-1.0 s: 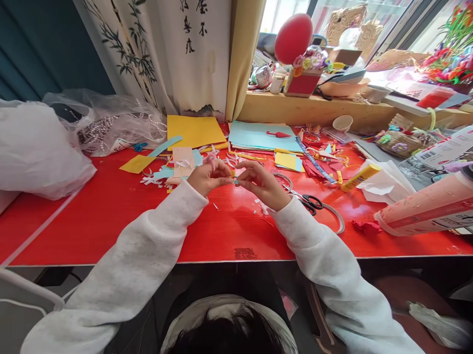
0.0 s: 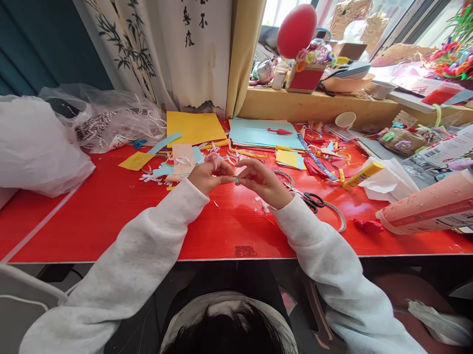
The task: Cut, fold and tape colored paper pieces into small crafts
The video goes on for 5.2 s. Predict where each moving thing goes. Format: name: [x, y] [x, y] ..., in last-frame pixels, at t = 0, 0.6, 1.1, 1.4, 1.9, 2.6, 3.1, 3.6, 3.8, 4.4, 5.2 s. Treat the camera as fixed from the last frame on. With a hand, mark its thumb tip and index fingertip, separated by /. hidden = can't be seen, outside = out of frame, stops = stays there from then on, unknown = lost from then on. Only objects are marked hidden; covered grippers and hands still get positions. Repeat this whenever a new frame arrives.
left hand: [237, 180]/[231, 175] [236, 169]/[235, 172] [236, 173]/[233, 174] [236, 176]/[233, 176] [236, 170]/[232, 174] [237, 171]/[233, 178] [240, 174]/[235, 176] [237, 177]/[233, 178] [237, 177]/[230, 178] [236, 174]/[234, 176] [237, 173]/[233, 178]

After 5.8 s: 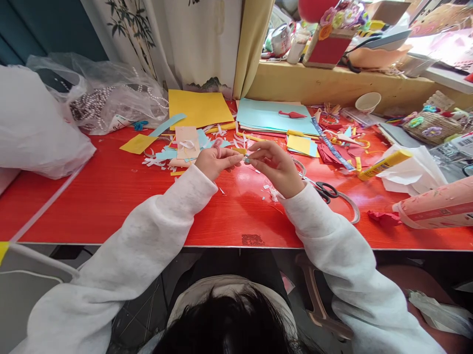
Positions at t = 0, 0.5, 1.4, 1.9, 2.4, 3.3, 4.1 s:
left hand: [245, 155]/[241, 163] [246, 156]/[242, 164] [249, 161]/[245, 161] [245, 158]/[245, 161] [238, 150]/[241, 149] [239, 152]/[242, 147] [243, 158]/[244, 161]
right hand: [251, 163]/[250, 151] [251, 163]/[250, 152] [249, 164]/[250, 152] [250, 164]/[257, 159] [250, 163]/[258, 160] [248, 164]/[245, 161] [250, 164]/[244, 162]

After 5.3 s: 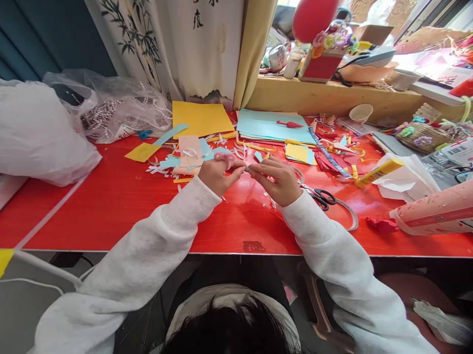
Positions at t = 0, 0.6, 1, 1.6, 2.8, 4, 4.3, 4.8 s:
yellow and light blue paper craft piece: [248, 168] [248, 167] [264, 153] [276, 145] [238, 159] [265, 159] [266, 160] [270, 145]
left hand: [243, 168]/[245, 166] [231, 157]/[230, 158] [225, 167]/[224, 167] [227, 168]/[231, 172] [240, 158]/[235, 156] [248, 170]/[241, 160] [245, 168]/[241, 155] [251, 172]/[245, 162]
right hand: [252, 172]/[244, 171] [252, 172]/[243, 167] [254, 169]/[246, 165] [261, 162]/[253, 158] [247, 179]/[243, 153] [257, 163]/[248, 161] stops

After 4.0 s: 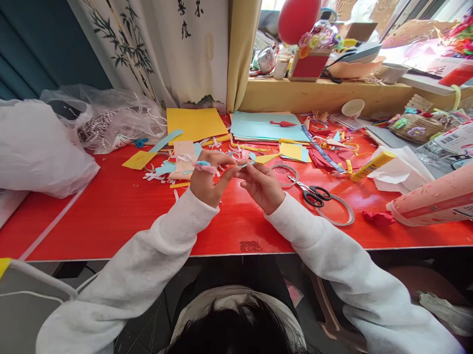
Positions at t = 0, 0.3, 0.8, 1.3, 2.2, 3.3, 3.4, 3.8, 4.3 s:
yellow and light blue paper craft piece: [255, 160] [256, 161] [259, 146] [254, 146] [243, 150] [235, 154] [236, 154] [242, 152] [231, 151]
left hand: [239, 172]/[231, 162] [236, 170]/[231, 158] [243, 173]/[237, 164] [243, 173]/[237, 168] [240, 174]/[240, 171] [237, 175]/[240, 174] [239, 174]/[239, 171] [234, 167]/[235, 166] [236, 170]/[238, 168]
right hand: [248, 165]/[239, 163] [249, 165]/[240, 163] [250, 163]/[243, 162] [249, 163]/[238, 157] [246, 167]/[244, 163] [239, 176]/[242, 173] [240, 174]/[243, 172] [243, 170]/[247, 169] [240, 171]/[239, 165]

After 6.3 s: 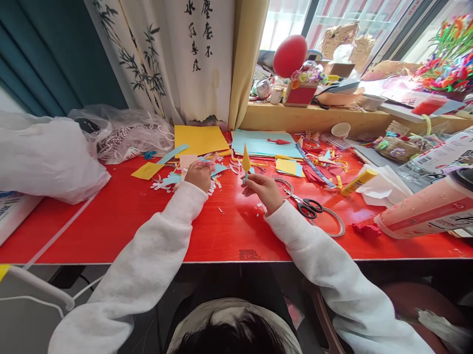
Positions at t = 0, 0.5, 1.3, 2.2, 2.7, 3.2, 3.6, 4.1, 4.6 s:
yellow and light blue paper craft piece: [246, 164] [230, 179] [226, 175] [280, 144] [279, 144] [249, 159] [246, 175] [245, 165] [254, 165]
left hand: [219, 167]/[221, 162] [233, 175]/[230, 175] [232, 174]/[226, 176] [231, 169]/[231, 183] [234, 171]/[232, 185] [233, 173]/[231, 176] [242, 184]/[239, 184] [237, 178]/[236, 179] [236, 180]/[236, 180]
right hand: [244, 180]/[244, 181] [237, 194]/[240, 195] [233, 192]/[233, 189] [268, 162]/[275, 167] [270, 159]/[263, 161] [251, 175]/[241, 178] [240, 192]/[236, 197] [249, 175]/[247, 175] [264, 163]/[262, 167]

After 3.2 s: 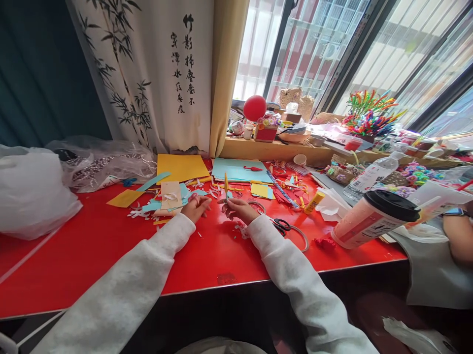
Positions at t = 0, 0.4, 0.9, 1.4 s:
yellow and light blue paper craft piece: [226, 187] [223, 201] [223, 192] [231, 192]
left hand: [212, 200]/[211, 202] [220, 209]/[218, 209] [216, 204]/[215, 205] [215, 205]/[215, 206]
right hand: [227, 201]/[220, 204] [218, 217]/[215, 222] [226, 201]/[225, 200] [238, 190]/[238, 194]

